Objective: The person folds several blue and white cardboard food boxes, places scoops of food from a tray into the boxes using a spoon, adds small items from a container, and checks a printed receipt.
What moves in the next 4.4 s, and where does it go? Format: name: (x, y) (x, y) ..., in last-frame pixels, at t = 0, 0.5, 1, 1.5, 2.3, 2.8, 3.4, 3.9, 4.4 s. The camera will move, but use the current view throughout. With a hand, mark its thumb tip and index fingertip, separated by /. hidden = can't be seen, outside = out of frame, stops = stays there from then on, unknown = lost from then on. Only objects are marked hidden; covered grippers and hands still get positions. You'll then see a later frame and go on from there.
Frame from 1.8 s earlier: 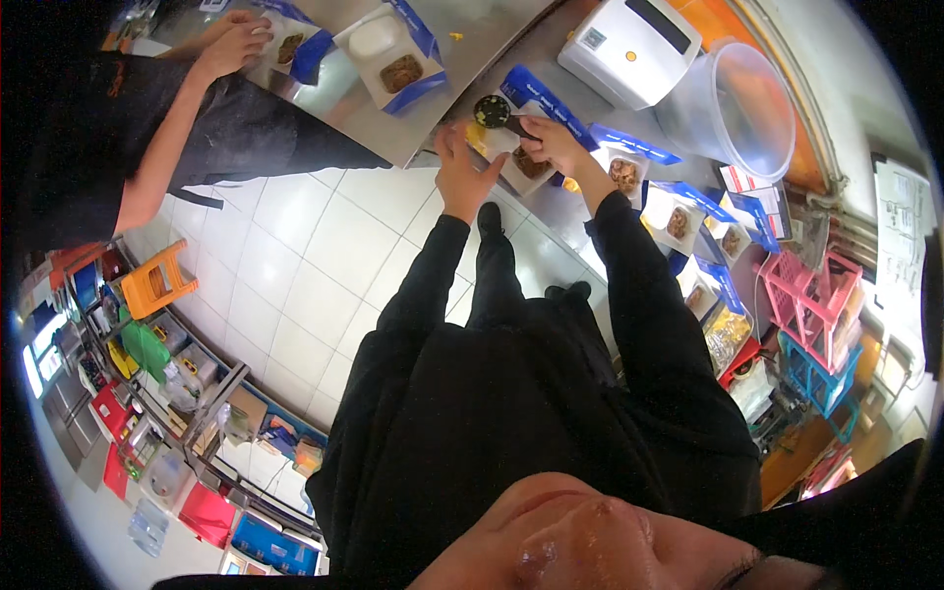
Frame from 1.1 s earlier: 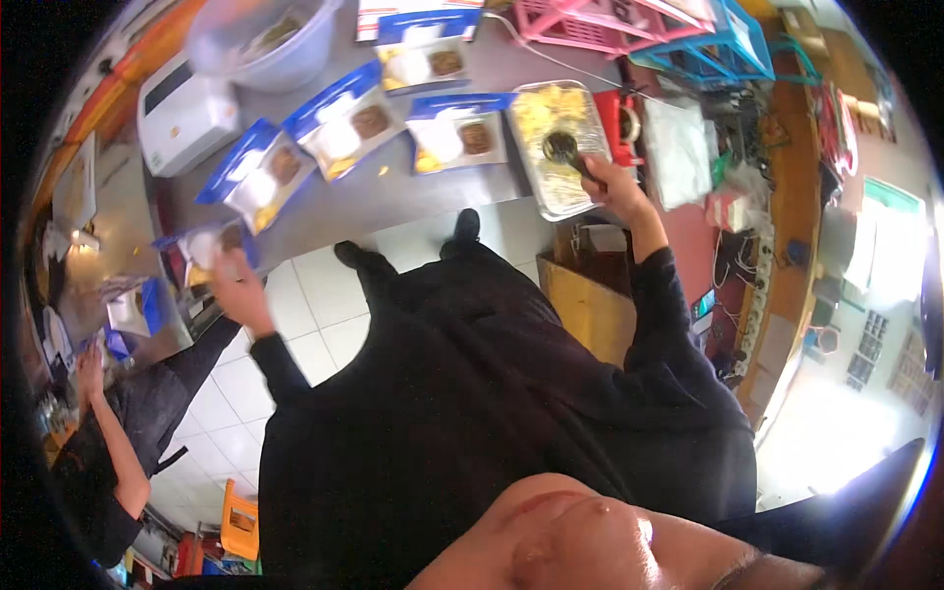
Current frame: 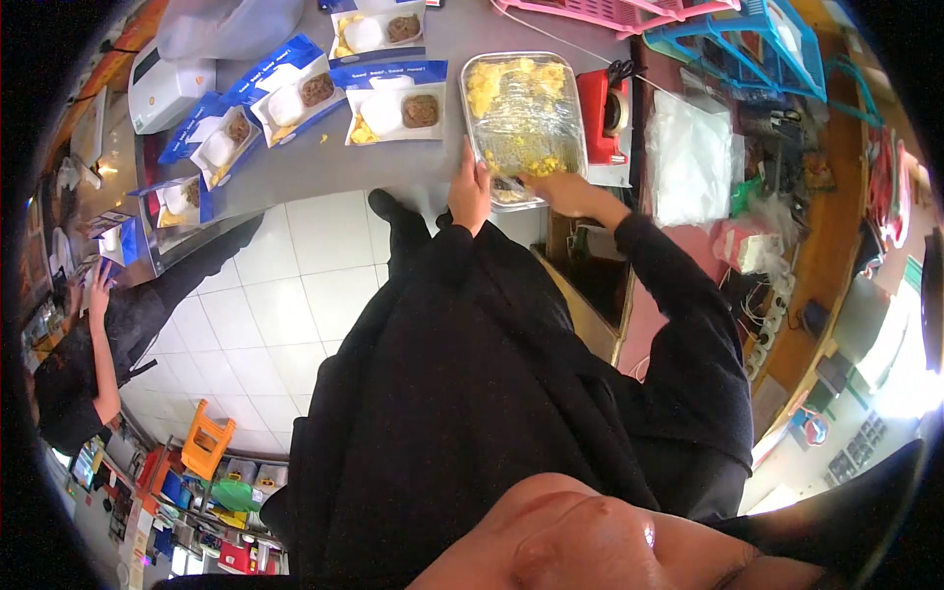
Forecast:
black serving spoon: (528, 177) (528, 164) (547, 148) (527, 184) (540, 146) (124, 207) (108, 195) (113, 214) (104, 213)
blue and white food box: (115, 239) (115, 239) (115, 239) (115, 239) (115, 239) (115, 239) (135, 193) (125, 200) (118, 203)
left hand: (487, 164)/(467, 137) (485, 163)/(468, 136) (487, 165)/(471, 138) (486, 160)/(470, 134) (319, 209)/(308, 192) (151, 248)/(147, 245) (127, 216)/(122, 213) (124, 218)/(114, 224) (120, 220)/(113, 230)
right hand: (541, 193)/(521, 169) (546, 162)/(559, 172) (561, 149)/(551, 146) (533, 182)/(520, 182) (560, 143)/(555, 157) (131, 184)/(139, 193) (110, 186)/(115, 187) (118, 200)/(107, 203) (111, 202)/(103, 201)

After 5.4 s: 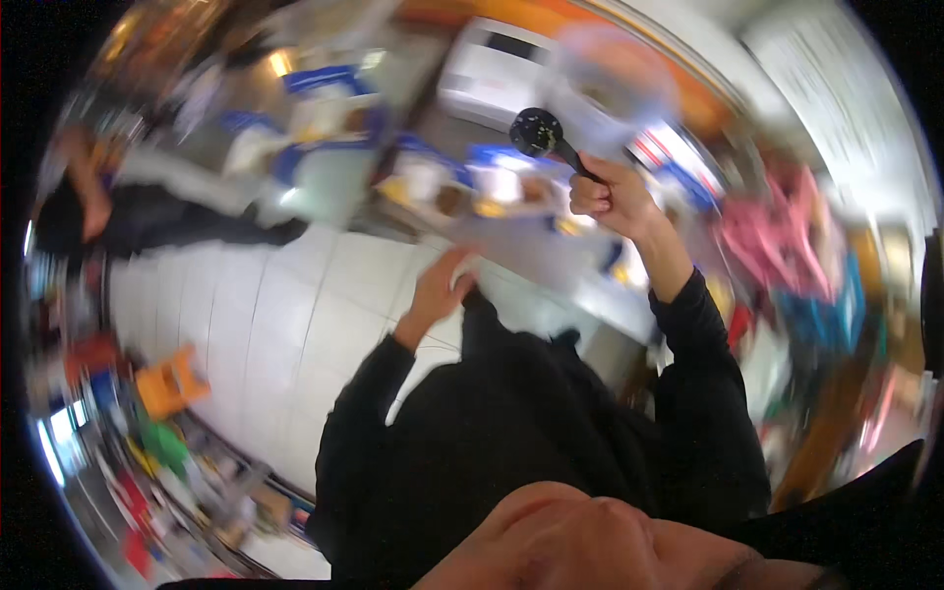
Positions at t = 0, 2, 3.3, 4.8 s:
black serving spoon: (552, 143) (687, 338) (246, 142) (247, 152)
blue and white food box: (258, 147) (258, 147) (273, 164) (259, 167)
left hand: (465, 282)/(467, 263) (662, 333)/(658, 312) (243, 179)/(248, 165) (245, 179)/(234, 168)
right hand: (588, 155)/(595, 181) (693, 340)/(683, 334) (250, 142)/(249, 146) (254, 143)/(257, 150)

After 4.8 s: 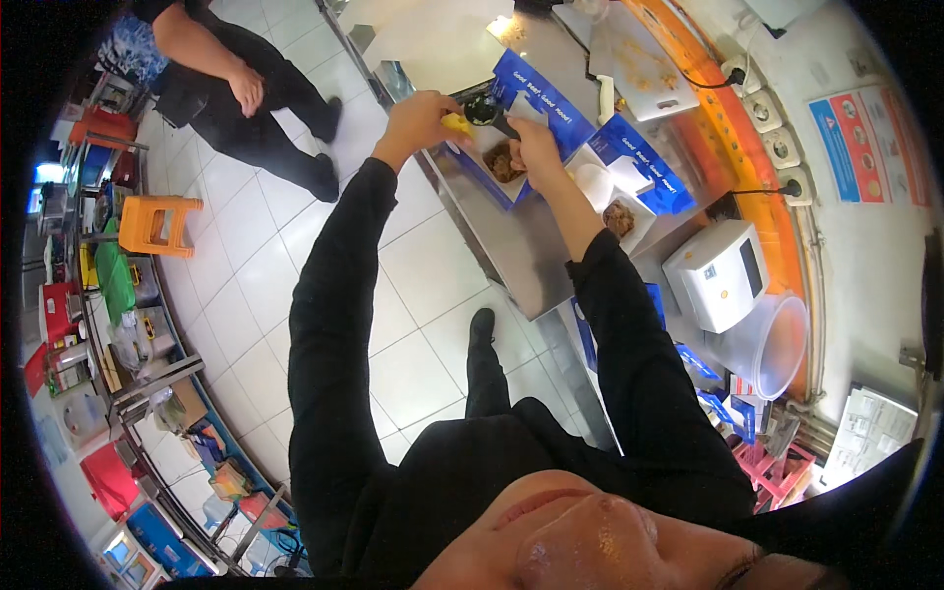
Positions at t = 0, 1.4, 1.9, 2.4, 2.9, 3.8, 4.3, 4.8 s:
black serving spoon: (493, 117) (638, 329) (663, 526) stops
blue and white food box: (683, 399) (683, 399) (683, 399) (680, 410) (682, 417) (698, 379) (698, 381) (702, 386)
blue and white food box: (497, 150) (518, 147) stops
left hand: (462, 140)/(454, 111) (448, 412)/(455, 402) (635, 488)/(639, 476) (694, 407)/(699, 404) (689, 414)/(690, 412) (716, 362)/(710, 359) (713, 360)/(708, 358) (716, 380)/(719, 359)
right hand: (512, 118)/(505, 126) (659, 354)/(653, 361) (667, 533)/(659, 531) (719, 496)/(729, 491) (697, 372)/(707, 358) (699, 379)/(704, 365) (651, 407)/(661, 396) (675, 392)/(683, 382)

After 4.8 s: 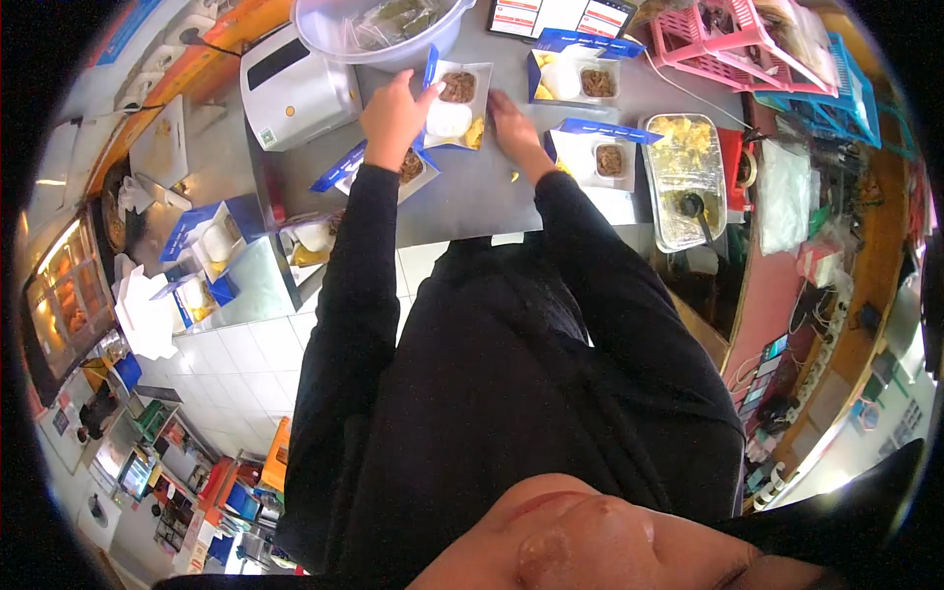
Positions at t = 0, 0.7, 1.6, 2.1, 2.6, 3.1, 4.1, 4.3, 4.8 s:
clear tray of scrambled egg: (684, 180) (684, 180) (684, 180) (684, 180) (684, 180) (671, 181) (657, 144) (362, 92) (187, 132)
printed paper receipt: hidden hidden hidden hidden (556, 263) (617, 267) (601, 293) (411, 274) (337, 346)
small scrap of scrambled egg: (515, 177) hidden (495, 183) (550, 227) hidden hidden hidden hidden hidden
left hand: (440, 88)/(417, 76) (447, 250)/(439, 239) (408, 238)/(400, 225) (469, 279)/(464, 271) (567, 261)/(564, 252) (633, 236)/(626, 234) (635, 252)/(622, 213) (379, 219)/(359, 182) (296, 324)/(297, 311)
right hand: (502, 114)/(497, 96) (513, 173)/(505, 156) (497, 187)/(490, 177) (546, 221)/(538, 209) (705, 240)/(706, 239) (700, 248)/(691, 241) (703, 228)/(687, 192) (510, 118)/(476, 102) (213, 121)/(234, 109)

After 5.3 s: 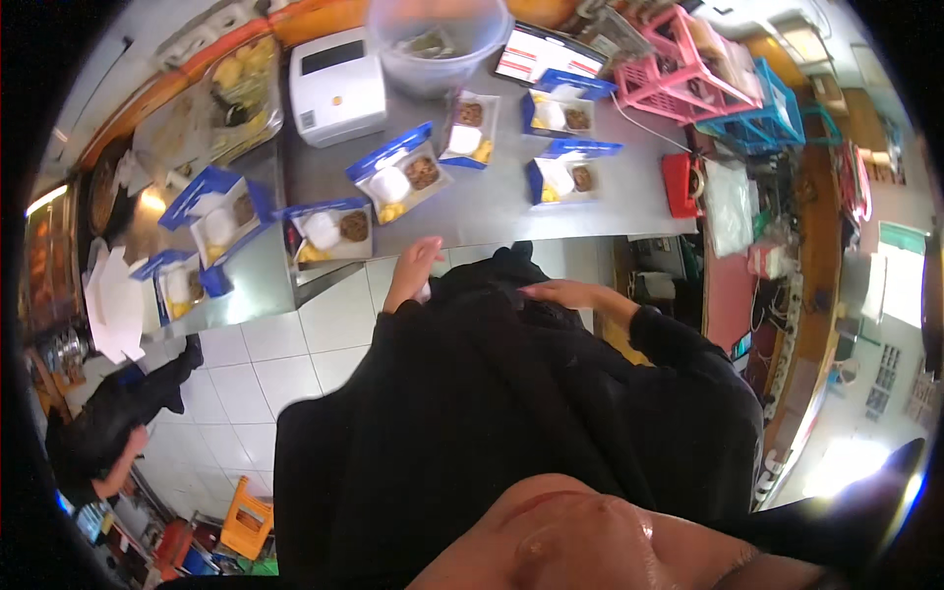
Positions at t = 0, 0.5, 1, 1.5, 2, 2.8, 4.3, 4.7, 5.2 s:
blue and white food box: (332, 232) (332, 232) (332, 232) (332, 232) (332, 232) (332, 232) (502, 142) (522, 129) (522, 129)
blue and white food box: (401, 177) (401, 177) (401, 177) (401, 177) (401, 177) (447, 181) (604, 182) stops
blue and white food box: (469, 127) (469, 127) (469, 127) (470, 116) (570, 134) (594, 139) stops
blue and white food box: (562, 112) (562, 112) (587, 118) (649, 145) stops
blue and white food box: (565, 176) (591, 178) (653, 179) stops
blue and white food box: (224, 221) (224, 221) (224, 221) (224, 221) (224, 221) (224, 221) (224, 221) (224, 221) (246, 216)
blue and white food box: (179, 285) (179, 285) (179, 285) (179, 285) (179, 285) (179, 285) (179, 285) (179, 285) (199, 286)
printed paper receipt: (423, 291) (545, 222) (521, 212) (496, 200) (453, 240) (382, 311) hidden hidden hidden
left hand: (440, 243)/(441, 243) (564, 179)/(554, 176) (545, 133)/(542, 129) (466, 166)/(447, 167) (537, 166)/(526, 153) (346, 295)/(338, 293) (453, 303)/(447, 319) (280, 315)/(287, 312) (176, 305)/(177, 308)
right hand: (525, 293)/(517, 288) (609, 169)/(612, 169) (632, 204)/(638, 190) (502, 115)/(499, 99) (586, 158)/(588, 161) (483, 192)/(483, 187) (523, 155)/(523, 146) (404, 157)/(406, 151) (300, 192)/(302, 185)

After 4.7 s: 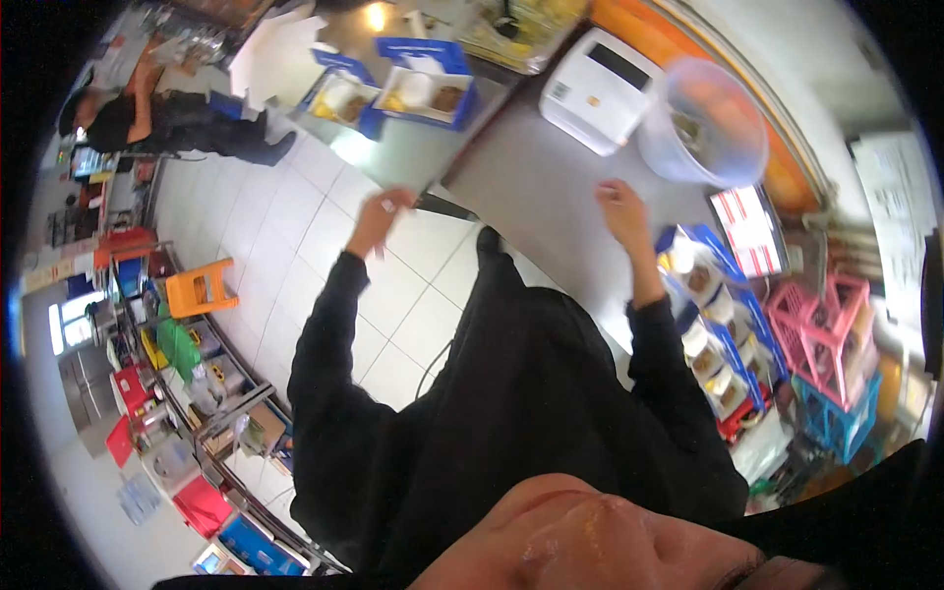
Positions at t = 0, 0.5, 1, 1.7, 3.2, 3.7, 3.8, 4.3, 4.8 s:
blue and white food box: (425, 90) (447, 102) (609, 247) (655, 289) (676, 295) stops
blue and white food box: (341, 96) (355, 109) (379, 130) (599, 238) (616, 244) stops
printed paper receipt: hidden hidden hidden hidden (804, 176) (566, 119) (540, 146) (545, 151) hidden
small clear packets of green condiment: hidden hidden hidden hidden hidden hidden hidden (695, 121) (668, 195)
left hand: (401, 198)/(407, 202) (326, 104)/(324, 107) (356, 113)/(355, 104) (563, 210)/(556, 204) (539, 226)/(540, 213) (563, 109)/(550, 84) (548, 137)/(534, 109) (545, 140)/(546, 126) (660, 189)/(654, 188)
right hand: (602, 192)/(606, 188) (503, 131)/(509, 128) (636, 284)/(637, 280) (670, 323)/(674, 317) (766, 247)/(829, 148) (677, 135)/(670, 103) (675, 145)/(672, 113) (699, 123)/(706, 112) (652, 202)/(666, 192)

